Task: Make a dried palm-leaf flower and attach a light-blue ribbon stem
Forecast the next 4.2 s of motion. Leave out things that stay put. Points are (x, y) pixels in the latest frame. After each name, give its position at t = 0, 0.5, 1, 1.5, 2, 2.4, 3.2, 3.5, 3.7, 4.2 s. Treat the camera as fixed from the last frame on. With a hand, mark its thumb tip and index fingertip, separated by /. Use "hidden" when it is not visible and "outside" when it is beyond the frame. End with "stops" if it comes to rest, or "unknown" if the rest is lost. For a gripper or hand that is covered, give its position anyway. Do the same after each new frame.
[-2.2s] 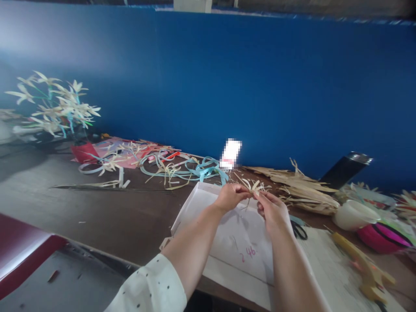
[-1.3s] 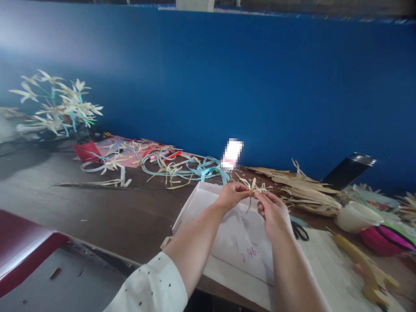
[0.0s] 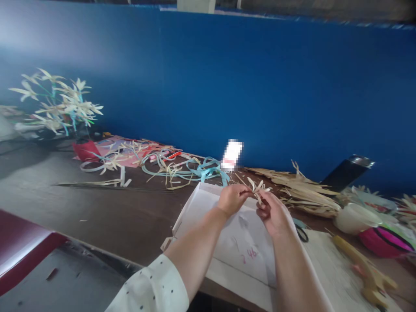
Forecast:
right hand: (261, 191)/(260, 192) (259, 192)/(260, 194) (258, 193)/(260, 193) (264, 189)/(260, 189) (254, 194)/(255, 198) (252, 194)/(252, 199) (252, 193)/(250, 195) (254, 193)/(251, 194) (253, 194)/(253, 196) (258, 191)/(259, 195)

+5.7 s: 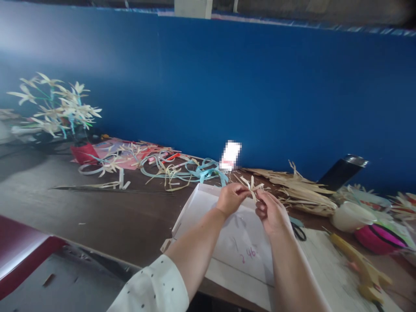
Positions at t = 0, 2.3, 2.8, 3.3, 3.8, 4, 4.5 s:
yellow hot glue gun: (362, 267) outside (309, 229) (296, 223) (289, 218) stops
left hand: (250, 192)/(248, 192) (251, 195)/(250, 195) (252, 195)/(252, 195) (253, 195)/(254, 195) (256, 195)/(253, 197) stops
right hand: (258, 191)/(260, 192) (364, 268)/(364, 262) (285, 233)/(285, 236) (277, 225)/(277, 233) (271, 221)/(272, 232) stops

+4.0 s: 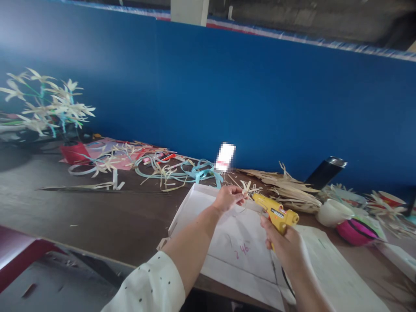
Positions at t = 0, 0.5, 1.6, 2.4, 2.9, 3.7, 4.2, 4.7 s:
yellow hot glue gun: (278, 214) (278, 214) (278, 215) (285, 216) (334, 246) (335, 249) stops
right hand: (262, 218)/(263, 227) (262, 218)/(262, 226) (262, 217)/(263, 225) (269, 217)/(268, 222) (320, 241)/(318, 243) unknown

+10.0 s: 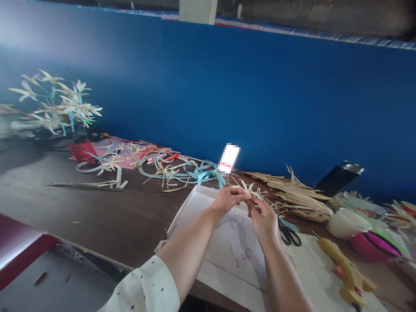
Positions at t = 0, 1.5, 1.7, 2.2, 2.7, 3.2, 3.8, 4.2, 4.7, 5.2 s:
right hand: (247, 199)/(246, 199) (247, 199)/(247, 199) (248, 199)/(247, 199) (248, 199)/(247, 197) (263, 196)/(259, 195) (260, 197)/(263, 200) stops

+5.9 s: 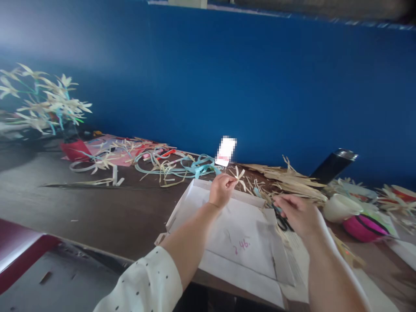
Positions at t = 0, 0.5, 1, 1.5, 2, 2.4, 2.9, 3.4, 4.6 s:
small palm-leaf petal strip: hidden hidden (271, 208) (253, 178) (254, 182) (251, 182) (250, 183) (247, 183) (241, 180)

